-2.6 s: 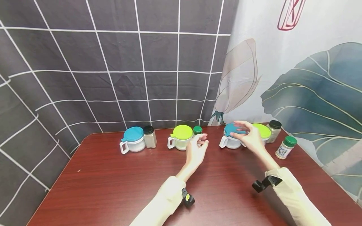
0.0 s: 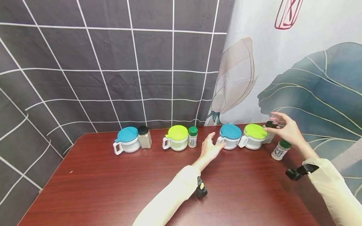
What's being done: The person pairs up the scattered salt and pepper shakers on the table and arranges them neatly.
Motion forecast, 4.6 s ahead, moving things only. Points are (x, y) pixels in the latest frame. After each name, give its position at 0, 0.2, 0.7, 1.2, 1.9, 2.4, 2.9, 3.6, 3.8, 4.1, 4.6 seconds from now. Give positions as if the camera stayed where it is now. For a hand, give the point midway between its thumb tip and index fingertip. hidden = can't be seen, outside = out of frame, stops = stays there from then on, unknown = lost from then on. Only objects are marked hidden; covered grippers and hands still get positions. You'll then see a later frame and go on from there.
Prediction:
right hand: (272, 121) (273, 120) (277, 121) (277, 124) (273, 127) (275, 127) (277, 131) (277, 131) (277, 132) (279, 130) (283, 126)

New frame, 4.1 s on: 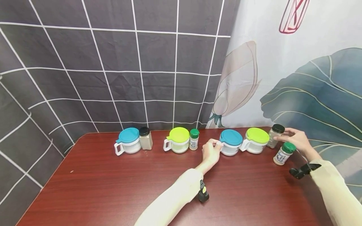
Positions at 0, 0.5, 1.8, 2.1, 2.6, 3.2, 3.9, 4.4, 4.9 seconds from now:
white seasoning pot with blue lid: (231, 142) (231, 144) (229, 146) (229, 146) (223, 147) (220, 148) (211, 149) (204, 151) (196, 153)
glass shaker with black cap: (275, 136) (277, 132) (277, 122) (274, 122) (269, 126) (263, 130) (251, 138) (242, 140) (233, 145)
left hand: (224, 144) (224, 146) (221, 148) (220, 149) (215, 150) (211, 152) (202, 153) (194, 155) (187, 158)
right hand: (282, 134) (285, 130) (285, 122) (282, 122) (277, 125) (270, 130) (258, 136) (248, 138) (240, 144)

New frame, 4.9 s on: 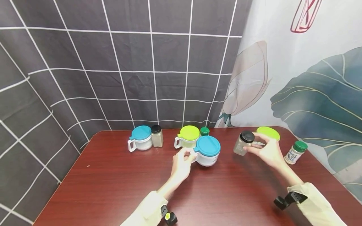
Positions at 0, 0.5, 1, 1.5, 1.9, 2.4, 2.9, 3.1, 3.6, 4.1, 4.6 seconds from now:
white seasoning pot with blue lid: (208, 151) (202, 154) (196, 157) (190, 157) (185, 156) (175, 158) (167, 157) (164, 157) (158, 157) (154, 157) (149, 157)
glass shaker with black cap: (244, 143) (234, 148) (229, 151) (221, 151) (215, 151) (206, 151) (199, 150) (196, 151) (189, 151) (181, 152) (174, 152)
left hand: (198, 155) (192, 159) (187, 162) (180, 162) (175, 162) (165, 163) (157, 164) (154, 164) (148, 165) (144, 164) (139, 164)
right hand: (250, 142) (240, 147) (233, 150) (225, 149) (219, 149) (210, 149) (203, 148) (200, 148) (193, 150) (185, 150) (178, 149)

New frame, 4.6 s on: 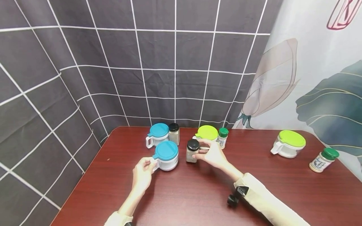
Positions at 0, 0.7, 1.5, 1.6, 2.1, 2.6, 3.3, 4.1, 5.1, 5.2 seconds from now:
white seasoning pot with blue lid: (167, 155) (162, 152) stops
glass shaker with black cap: (192, 151) (185, 148) (181, 148) (181, 148) (180, 148) (178, 147) stops
left hand: (157, 162) (152, 158) (150, 158) (150, 158) (148, 155) (148, 155) (147, 155) (147, 155) (144, 148) (146, 148)
right hand: (196, 149) (188, 146) (184, 146) (184, 146) (183, 146) (180, 146) (178, 146) (178, 146) (181, 144) (182, 144)

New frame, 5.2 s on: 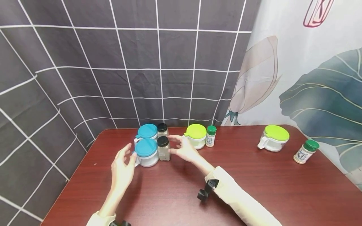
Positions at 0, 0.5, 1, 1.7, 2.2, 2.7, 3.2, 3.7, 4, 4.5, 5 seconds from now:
left hand: (133, 150) (151, 149) (164, 148) (185, 151) (197, 151) (206, 150) (215, 151) (225, 151) (230, 151) (235, 152) (238, 149)
right hand: (170, 144) (178, 143) (188, 144) (203, 143) (215, 138) (224, 138) (235, 138) (245, 139) (249, 140) (263, 136) (274, 134)

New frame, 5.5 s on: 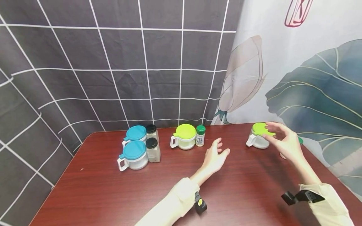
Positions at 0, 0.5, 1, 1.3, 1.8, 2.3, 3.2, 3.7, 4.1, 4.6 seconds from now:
left hand: (228, 144) (230, 141) (235, 140) (238, 140) (243, 141) (244, 141) (250, 141) (253, 140) (255, 142) (256, 144)
right hand: (268, 130) (277, 129) (284, 130) (287, 130) (293, 130) (296, 134) (297, 138) (298, 139) (298, 141) (297, 142)

